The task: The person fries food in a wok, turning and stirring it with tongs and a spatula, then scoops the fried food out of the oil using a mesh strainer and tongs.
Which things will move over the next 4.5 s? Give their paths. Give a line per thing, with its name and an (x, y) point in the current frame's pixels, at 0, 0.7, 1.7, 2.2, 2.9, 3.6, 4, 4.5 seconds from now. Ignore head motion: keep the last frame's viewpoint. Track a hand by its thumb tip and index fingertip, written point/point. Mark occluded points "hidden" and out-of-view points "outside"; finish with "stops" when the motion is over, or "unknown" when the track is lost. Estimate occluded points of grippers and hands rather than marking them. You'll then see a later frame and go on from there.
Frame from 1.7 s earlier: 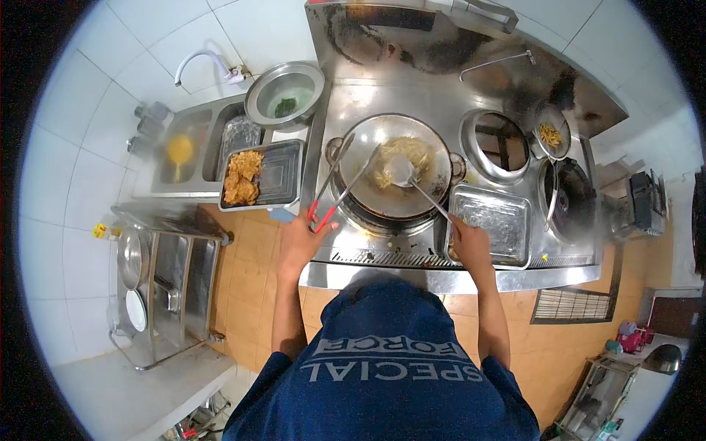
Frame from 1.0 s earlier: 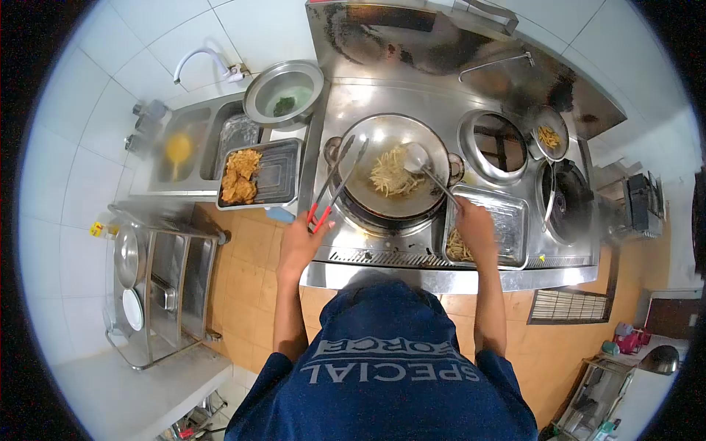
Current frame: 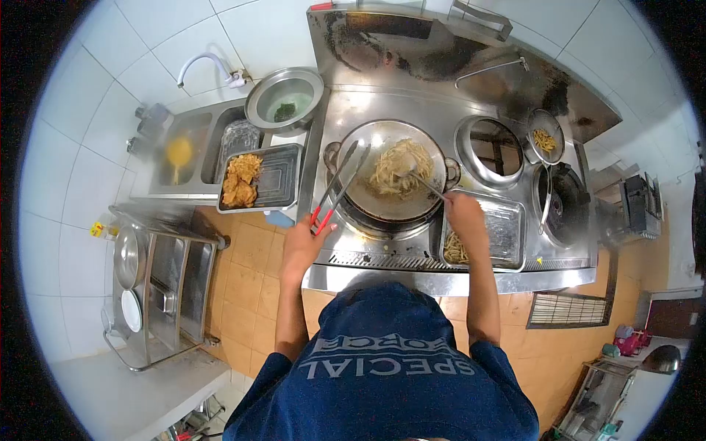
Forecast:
long metal spatula: (429, 187) (412, 197) (433, 193) (441, 186) (433, 199) (448, 171) (440, 179) (418, 186)
batch of pale yellow food strips: (400, 166) (389, 164) (386, 173) (395, 172) stops
right hand: (447, 198)/(447, 198) (435, 206)/(434, 204) (457, 225)/(456, 213) (458, 220)/(457, 207) (452, 229)/(451, 224) (457, 219)/(446, 226) (449, 221)/(444, 224) (436, 205)/(434, 194)

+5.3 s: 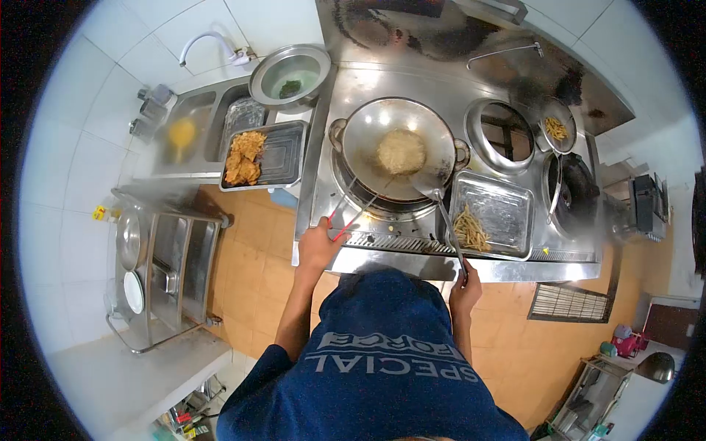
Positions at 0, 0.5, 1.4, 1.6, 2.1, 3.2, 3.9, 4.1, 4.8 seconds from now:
red-handled metal tongs: (350, 208) (351, 209) (350, 199) (347, 203) (347, 204) (365, 196) (370, 194) (367, 195) (375, 171)
long metal spatula: (449, 226) (445, 229) (436, 227) (434, 229) (429, 230) (437, 219) (424, 191) (416, 197) (427, 190)
left hand: (349, 234)/(328, 225) (353, 232)/(330, 224) (346, 223)/(330, 220) (343, 224)/(328, 222) (342, 225)/(326, 217) (363, 228)/(346, 228) (371, 221)/(360, 221) (368, 217)/(356, 222) (367, 198)/(364, 215)
right hand: (462, 269)/(464, 260) (459, 274)/(462, 264) (440, 271)/(442, 276) (439, 271)/(440, 277) (429, 278)/(429, 283) (443, 266)/(441, 270) (442, 235)/(446, 240) (432, 240)/(433, 245) (436, 239)/(430, 251)

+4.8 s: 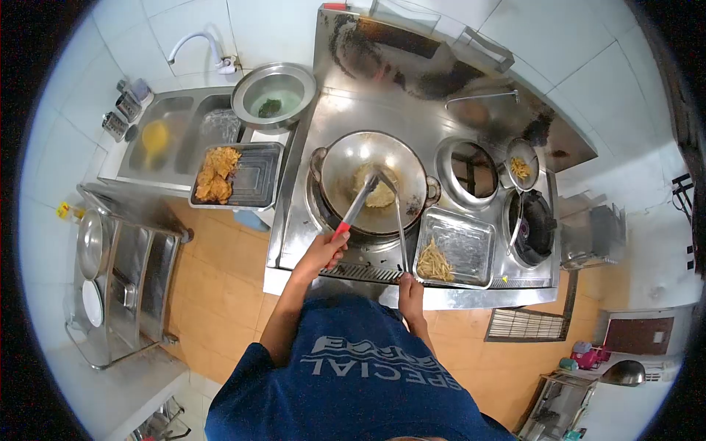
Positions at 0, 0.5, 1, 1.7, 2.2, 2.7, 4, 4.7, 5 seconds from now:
long metal spatula: (400, 225) (409, 218) (401, 222) (401, 222) (388, 223) (400, 215) (398, 218) (397, 217) (411, 215)
left hand: (347, 231)/(342, 247) (348, 228)/(342, 241) (347, 231)/(341, 246) (345, 231)/(339, 246) (344, 230)/(337, 246) (345, 232)/(338, 248) (347, 239)/(330, 239) (341, 236)/(329, 237) (343, 237)/(336, 247)

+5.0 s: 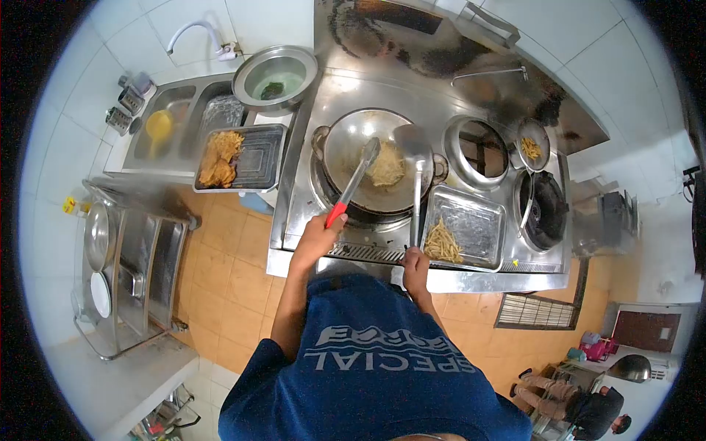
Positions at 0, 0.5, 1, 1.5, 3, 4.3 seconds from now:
red-handled metal tongs: (352, 185) (355, 187) (353, 180) (352, 183) (338, 149) (322, 173)
long metal spatula: (417, 193) (403, 195) (407, 191) (405, 191) (439, 175) (394, 200)
left hand: (345, 215)/(339, 226) (347, 217)/(342, 228) (345, 214)/(342, 225) (345, 214)/(340, 228) (323, 160)/(321, 157) (305, 193)/(298, 181)
right hand: (411, 246)/(405, 257) (409, 247)/(405, 257) (409, 245)/(403, 255) (406, 246)/(403, 259) (450, 195)/(452, 187) (415, 216)/(411, 206)

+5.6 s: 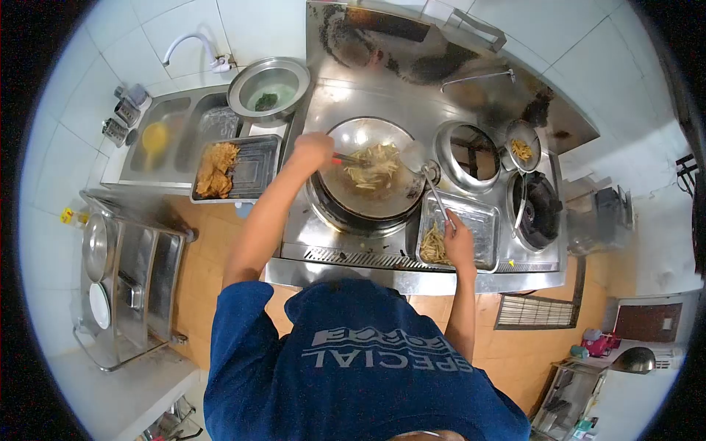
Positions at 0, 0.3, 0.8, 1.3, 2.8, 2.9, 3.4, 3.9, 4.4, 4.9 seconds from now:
red-handled metal tongs: (344, 159) (302, 166) (323, 175) (322, 175) (347, 182) (337, 185) (323, 185) (340, 185) (313, 184) (332, 186)
long metal spatula: (434, 190) (426, 194) (428, 199) (424, 196) (432, 197) (432, 199) (433, 194) (412, 195) (434, 196) (403, 197)
left hand: (323, 163)/(319, 153) (281, 182)/(277, 169) (311, 194)/(305, 170) (313, 188)/(304, 171) (343, 188)/(334, 182) (332, 193)/(325, 184) (317, 197)/(305, 187) (333, 195)/(324, 187) (303, 197)/(298, 178) (322, 196)/(322, 182)
right hand: (448, 220)/(447, 207) (441, 221)/(440, 210) (442, 228)/(442, 215) (439, 226)/(438, 214) (444, 223)/(443, 209) (443, 223)/(443, 209) (447, 217)/(445, 205) (425, 219)/(423, 207) (450, 221)/(447, 208) (421, 213)/(418, 205)

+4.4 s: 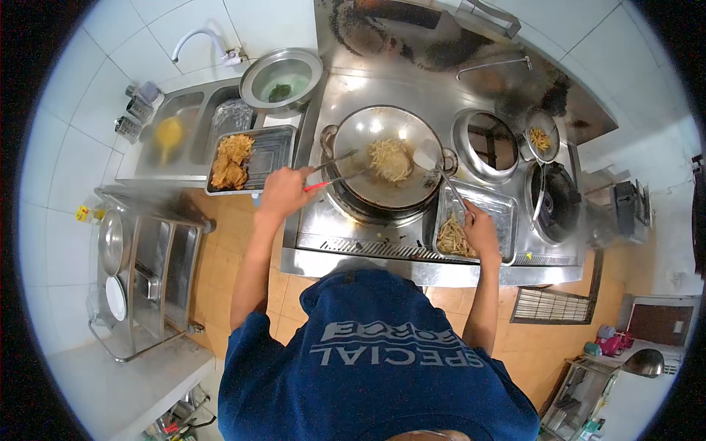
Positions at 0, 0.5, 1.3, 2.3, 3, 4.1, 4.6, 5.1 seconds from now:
red-handled metal tongs: (327, 174) (346, 175) (351, 150) (340, 181) (364, 199) (380, 202) (378, 181) (373, 204)
long metal spatula: (451, 185) (420, 186) (457, 176) (449, 180) (451, 159) (455, 167) stops
batch of pale yellow food strips: (389, 159) (390, 162) (396, 159) (398, 157) (394, 155) (408, 156) (405, 156) (401, 158)
left hand: (317, 187)/(312, 168) (337, 186)/(337, 171) (348, 159)/(333, 144) (333, 210)/(315, 197) (367, 214)/(346, 208) (381, 222)/(359, 219) (376, 200)/(361, 206) (373, 227)/(350, 226)
right hand: (467, 211)/(464, 198) (437, 203)/(435, 194) (475, 201)/(473, 191) (463, 212)/(464, 204) (465, 185)/(464, 173) (471, 194)/(468, 183) (463, 189)/(462, 178) (466, 189)/(463, 177)

